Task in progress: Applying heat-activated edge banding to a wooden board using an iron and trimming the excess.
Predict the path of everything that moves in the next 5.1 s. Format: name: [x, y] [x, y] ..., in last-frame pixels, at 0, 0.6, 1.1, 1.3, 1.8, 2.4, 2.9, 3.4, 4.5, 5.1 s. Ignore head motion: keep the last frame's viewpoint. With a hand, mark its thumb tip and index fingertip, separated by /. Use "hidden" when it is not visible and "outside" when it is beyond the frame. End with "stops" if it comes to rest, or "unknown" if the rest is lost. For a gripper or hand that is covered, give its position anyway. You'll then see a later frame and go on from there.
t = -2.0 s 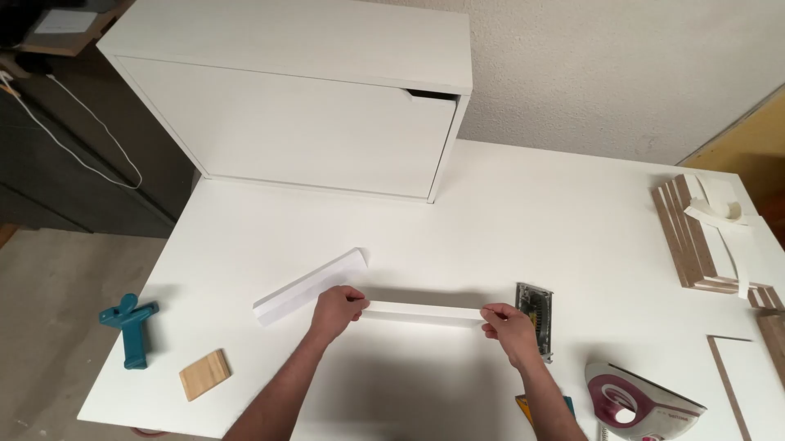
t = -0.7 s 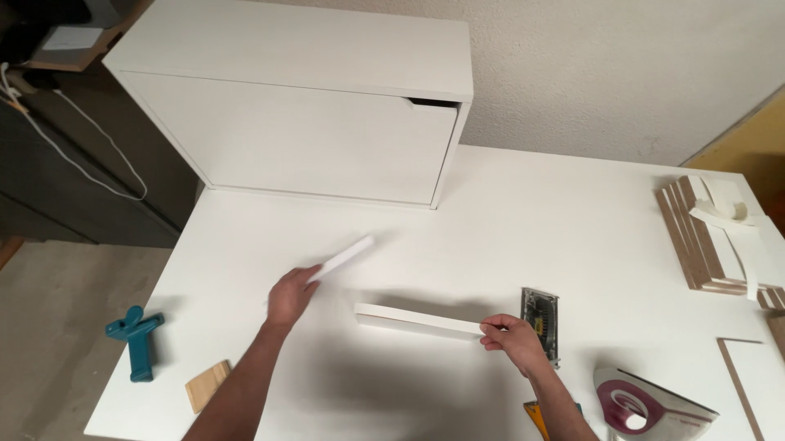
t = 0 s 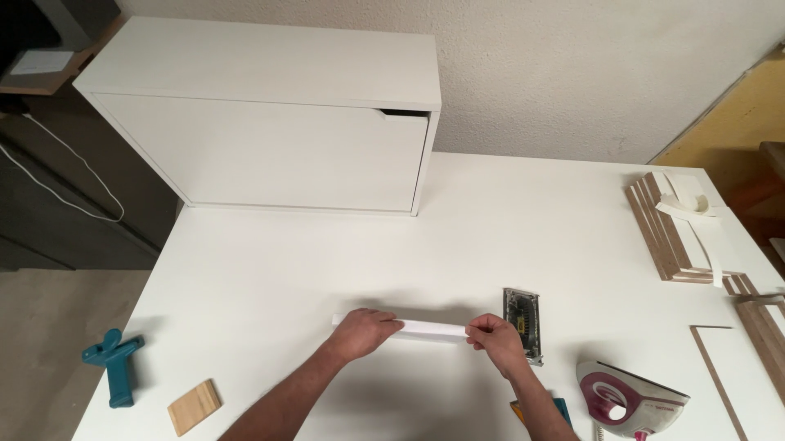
white laminated board: [417, 334] [412, 334] [405, 333] [411, 333] [413, 332] [413, 334] [415, 333] [412, 334] [393, 338] [402, 338]
folded white paper sheet: [407, 326] [408, 327] [401, 325] [411, 326] [420, 326] [421, 327] [419, 326] [414, 328] [384, 331] [391, 331]
white and purple iron: [626, 399] [626, 399] [626, 399] [626, 399] [626, 399] [627, 400] [487, 342] [465, 336] [425, 339] [444, 337]
left hand: [379, 330]/[398, 326] [393, 333]/[404, 326] [341, 321]/[356, 323] [370, 330]/[362, 332] [395, 324]/[408, 331] [402, 328]/[408, 333] [395, 324]/[407, 332] [387, 328]/[397, 332] [344, 321]/[336, 323] [347, 335]/[336, 337]
right hand: [467, 329]/[469, 331] [461, 336]/[456, 335] [465, 335]/[460, 335] [464, 336]/[460, 335] [560, 412]/[560, 418] [624, 410]/[637, 437] [479, 324]/[502, 344] [456, 319]/[479, 328] [413, 323]/[438, 324] [432, 320]/[458, 325]

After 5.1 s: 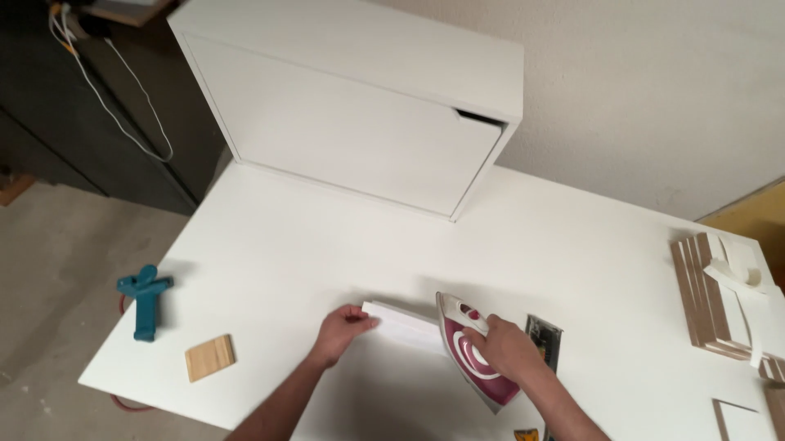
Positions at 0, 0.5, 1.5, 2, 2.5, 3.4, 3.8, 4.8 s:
white laminated board: [429, 338] [419, 335] [446, 338] [460, 339] [412, 334] [411, 331] [420, 332] [428, 335]
folded white paper sheet: [422, 330] [405, 324] [373, 317] [365, 319] [395, 323] [402, 325] [418, 328] [441, 335]
white and purple iron: [475, 348] [442, 332] [403, 321] [385, 316] [433, 335] [440, 335] [462, 346] [506, 358]
left hand: [377, 322]/[364, 322] [375, 323]/[367, 324] [340, 316]/[353, 310] [340, 316]/[353, 311] [340, 316]/[354, 311] [372, 321]/[368, 331] [397, 314]/[393, 332] [398, 313]/[399, 332]
right hand: [465, 328]/[488, 339] [431, 313]/[456, 317] [391, 304]/[415, 308] [373, 300]/[395, 304] [423, 316]/[446, 323] [431, 314]/[453, 325] [453, 327]/[470, 331] [501, 337]/[516, 341]

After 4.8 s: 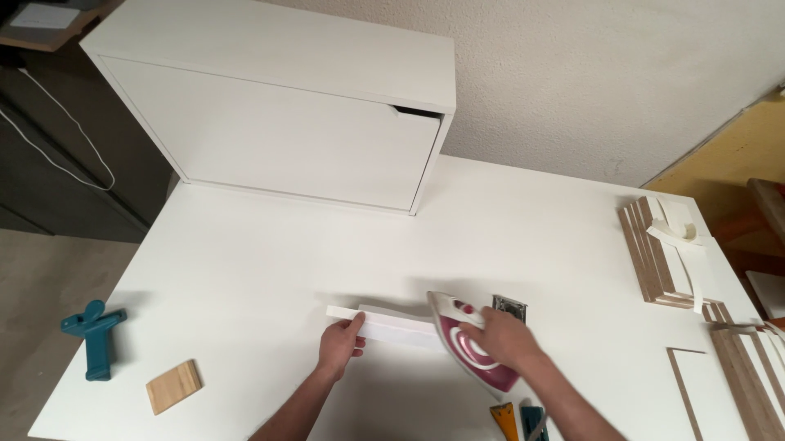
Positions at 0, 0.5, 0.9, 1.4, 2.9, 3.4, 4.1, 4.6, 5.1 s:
white laminated board: [399, 331] [397, 330] [379, 329] [420, 333] [393, 325] stops
folded white paper sheet: [410, 330] [393, 327] [367, 324] [327, 325] [286, 271] stops
white and purple iron: [470, 342] [431, 332] [385, 328] [329, 320] [649, 420] [618, 393] stops
small wooden block: [173, 386] [173, 386] [173, 386] [173, 386] [173, 386] [181, 381] [449, 351] [414, 321] [337, 302]
left hand: [361, 314]/[365, 332] [368, 328]/[354, 340] [344, 322]/[337, 330] [307, 322]/[318, 313] [241, 301]/[239, 308] [181, 405]/[175, 362] [363, 363]/[346, 346] [350, 324]/[343, 320] [350, 325]/[340, 326]
right hand: [461, 322]/[478, 324] [423, 316]/[445, 319] [387, 310]/[411, 312] [331, 305]/[355, 302] outside unknown

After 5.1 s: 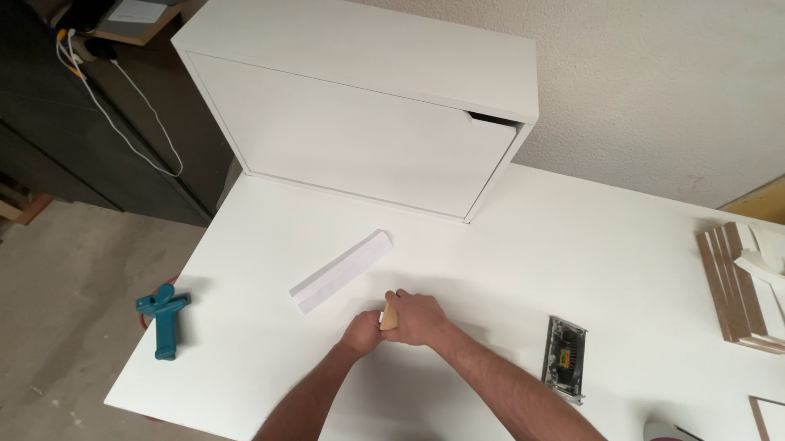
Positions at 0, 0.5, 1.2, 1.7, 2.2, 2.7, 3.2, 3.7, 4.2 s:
small wooden block: [390, 315] [537, 374] [400, 321] [468, 339] [480, 420] [255, 361] [241, 354] stops
teal end cutter with handle: [163, 315] [163, 315] [163, 315] [163, 315] [163, 315] [163, 315] [158, 315] [442, 288] [524, 341]
left hand: [394, 333]/[384, 333] [395, 334]/[386, 326] [398, 337]/[388, 333] [398, 334]/[384, 331] [389, 339]/[385, 323] [250, 370]/[237, 364] [188, 315]/[147, 327] [437, 307]/[426, 284] [518, 365]/[495, 338]
right hand: [384, 338]/[390, 304] [523, 386]/[526, 347] [397, 342]/[401, 308] [465, 360]/[462, 323] [470, 436]/[484, 411] [375, 417]/[383, 389] [480, 375]/[504, 358] [485, 365]/[491, 378] [487, 365]/[494, 374]

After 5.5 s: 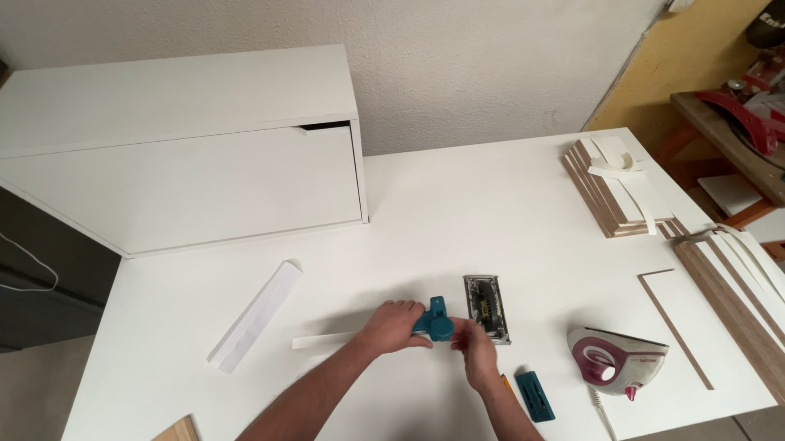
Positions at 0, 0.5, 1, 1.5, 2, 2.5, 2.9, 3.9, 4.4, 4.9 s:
white laminated board: [362, 338] [376, 337] [376, 337] [378, 336] [390, 341] [385, 339] [383, 345] outside outside outside
teal end cutter with handle: [434, 321] [299, 359] [303, 376] [282, 366] [295, 346] [285, 354] outside [125, 372] [125, 372] hidden
teal rectangular edge trimmer: [534, 396] [534, 396] [534, 396] [534, 396] [534, 396] [534, 396] [534, 396] [534, 396] [534, 396] [523, 383]
left hand: [432, 347]/[416, 318] [326, 364]/[323, 365] [276, 391]/[289, 381] [280, 370]/[282, 367] [287, 321]/[286, 346] [291, 338]/[284, 349] outside unknown
right hand: [470, 320]/[447, 321] [398, 361]/[386, 346] [325, 390]/[326, 369] [304, 381]/[311, 340] [318, 358]/[326, 340] [303, 361]/[321, 342] [299, 358]/[322, 343] outside outside [525, 387]/[539, 371]

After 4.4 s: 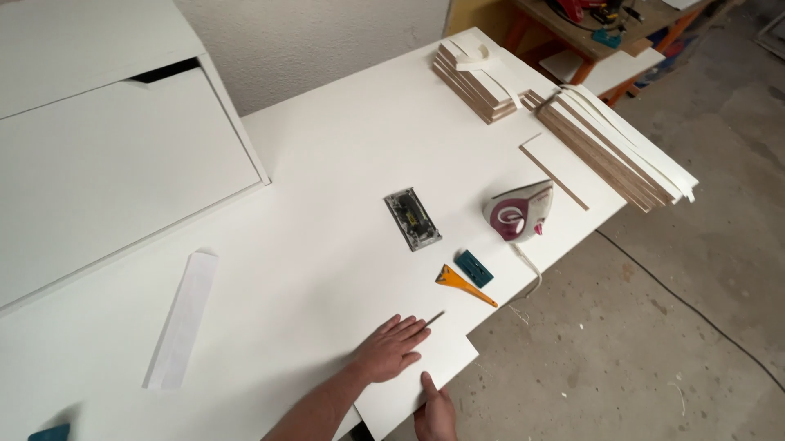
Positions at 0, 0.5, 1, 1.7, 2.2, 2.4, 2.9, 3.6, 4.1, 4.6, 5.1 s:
teal rectangular edge trimmer: [473, 268] [469, 262] outside outside outside outside [450, 387] [513, 394] [477, 437] [473, 303] [458, 294]
right hand: [429, 371]/[428, 368] [471, 265]/[478, 248] outside outside/[393, 440] outside/[396, 436] [401, 432]/[406, 427] [460, 378]/[463, 376] [524, 387]/[527, 384] [512, 426]/[487, 420] [477, 311]/[477, 296] [437, 371]/[438, 376]

